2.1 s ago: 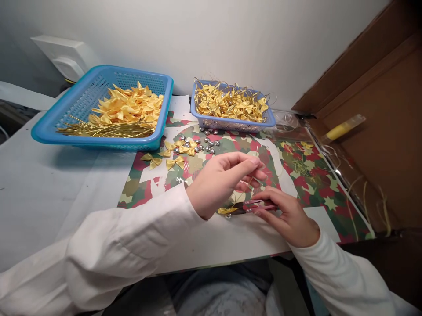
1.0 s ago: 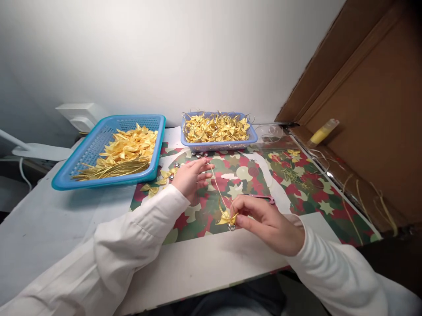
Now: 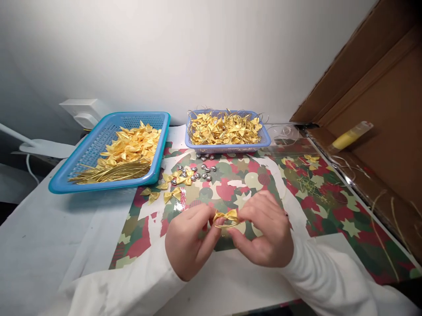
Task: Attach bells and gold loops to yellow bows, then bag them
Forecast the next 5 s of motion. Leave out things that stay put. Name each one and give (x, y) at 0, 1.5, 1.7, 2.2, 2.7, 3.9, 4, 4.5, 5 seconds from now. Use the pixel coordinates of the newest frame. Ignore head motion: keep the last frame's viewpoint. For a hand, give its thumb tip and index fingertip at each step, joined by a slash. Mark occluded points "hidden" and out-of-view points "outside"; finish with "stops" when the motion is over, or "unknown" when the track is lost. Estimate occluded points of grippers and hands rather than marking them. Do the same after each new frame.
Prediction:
pink thread snips: (277, 213) (277, 213) (277, 213) (277, 213) (277, 213) (261, 208) (261, 207) (244, 212) (240, 221)
left hand: (217, 218)/(215, 232) (221, 228)/(226, 226) (224, 224)/(226, 226) (223, 221)/(216, 237) (221, 221)/(216, 233) (220, 215)/(210, 233) (220, 215)/(212, 232) (221, 211)/(211, 229) (220, 217)/(215, 233)
right hand: (235, 226)/(240, 226) (237, 217)/(239, 229) (236, 219)/(238, 233) (233, 220)/(238, 236) (233, 220)/(238, 233) (255, 211)/(265, 205) (256, 210)/(265, 208) (245, 217)/(242, 219) (237, 223)/(245, 239)

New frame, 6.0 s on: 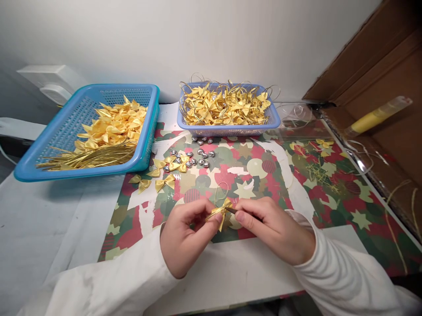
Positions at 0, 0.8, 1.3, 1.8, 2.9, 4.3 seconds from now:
yellow bow with bell and gold loop: (223, 209) (219, 211) (223, 220) (222, 231) (224, 211) (219, 210)
pink thread snips: (245, 215) (252, 179) (259, 183) (259, 183) (246, 210) (251, 213)
left hand: (220, 213)/(212, 231) (213, 215)/(211, 230) (217, 222)/(213, 236) (235, 220)/(226, 208) (218, 223)/(227, 226) (230, 220)/(222, 205)
right hand: (236, 213)/(250, 231) (243, 180)/(242, 171) (237, 206)/(239, 220) (230, 209)/(236, 220) (245, 211)/(236, 206) (250, 216)/(242, 202)

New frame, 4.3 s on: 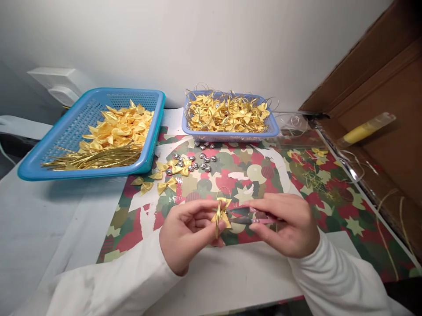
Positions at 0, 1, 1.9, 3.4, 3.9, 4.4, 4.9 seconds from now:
yellow bow with bell and gold loop: (222, 213) (224, 222) (227, 145) hidden hidden hidden hidden
pink thread snips: (252, 216) (246, 222) (257, 181) (265, 182) stops
thin gold string: hidden hidden hidden (216, 191) (229, 194) (223, 196) (238, 189)
left hand: (233, 222)/(224, 208) (227, 227)/(228, 215) (237, 147)/(224, 143) (209, 207)/(210, 197) (238, 202)/(223, 207) (220, 195)/(208, 203) (221, 195)/(224, 201)
right hand: (251, 220)/(244, 206) (247, 225)/(243, 216) (256, 182)/(256, 186) (223, 189)/(227, 193) (227, 203)/(234, 202) (232, 205)/(229, 203) (250, 188)/(250, 190)

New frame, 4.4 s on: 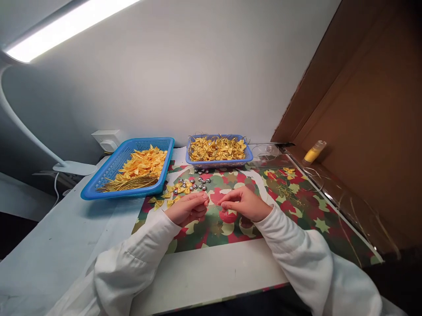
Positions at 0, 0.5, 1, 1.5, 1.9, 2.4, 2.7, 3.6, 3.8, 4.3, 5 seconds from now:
thin gold string: (214, 203) (224, 197) (228, 197) (221, 201) (224, 205) (222, 209) stops
left hand: (210, 197)/(204, 206) (211, 198)/(215, 206) (229, 198)/(231, 203) (221, 196)/(222, 199) (227, 206)/(224, 214) (221, 205)/(219, 213) (220, 207)/(218, 202) (218, 208)/(221, 210) (219, 208)/(220, 214) (225, 207)/(221, 215) (223, 204)/(219, 211)
right hand: (219, 206)/(218, 207) (230, 193)/(231, 196) (229, 192)/(230, 197) (228, 204)/(229, 210) (225, 204)/(224, 205) (221, 208)/(225, 212) (223, 207)/(226, 214) stops

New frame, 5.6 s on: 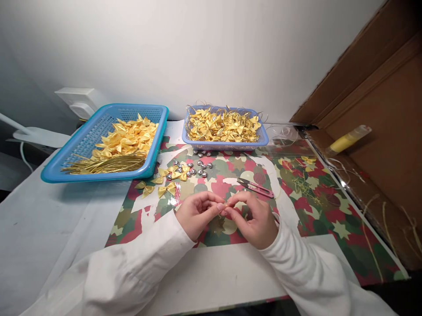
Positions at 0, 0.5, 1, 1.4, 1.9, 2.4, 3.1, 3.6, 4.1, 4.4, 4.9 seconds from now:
left hand: (229, 205)/(224, 204) (228, 209)/(228, 211) (222, 208)/(222, 215) (230, 211)/(225, 216) (229, 207)/(221, 203) (229, 207)/(220, 202) (225, 213)/(226, 216) (222, 213)/(227, 217) (217, 204)/(218, 212) (220, 207)/(216, 215) (215, 201)/(211, 208)
right hand: (231, 208)/(230, 207) (231, 207)/(230, 208) (228, 208)/(230, 211) (233, 207)/(229, 209) (229, 206)/(232, 208) (228, 212)/(226, 213) (229, 202)/(231, 206) (234, 198)/(238, 202) (231, 200)/(233, 199) (227, 208)/(220, 199) (224, 209)/(222, 210)

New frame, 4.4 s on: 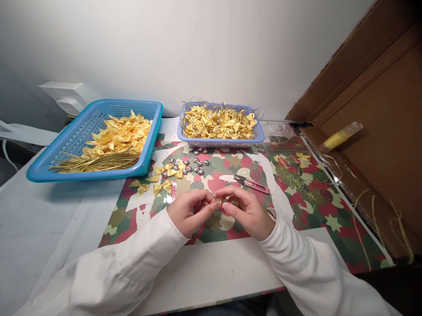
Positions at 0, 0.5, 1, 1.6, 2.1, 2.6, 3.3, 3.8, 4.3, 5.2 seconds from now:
left hand: (216, 204)/(212, 212) (212, 198)/(207, 205) (210, 195)/(205, 202) (210, 195)/(206, 202) (206, 191)/(203, 199) (206, 191)/(203, 198) (206, 194)/(203, 201) (209, 195)/(205, 203) (205, 191)/(200, 199) (201, 200)/(197, 207)
right hand: (223, 205)/(216, 196) (221, 206)/(219, 206) (226, 205)/(221, 209) (226, 200)/(216, 211) (226, 200)/(217, 212) (226, 199)/(223, 212) (222, 209)/(222, 217) (223, 209)/(221, 216) (229, 212)/(224, 223) (242, 195)/(240, 202)

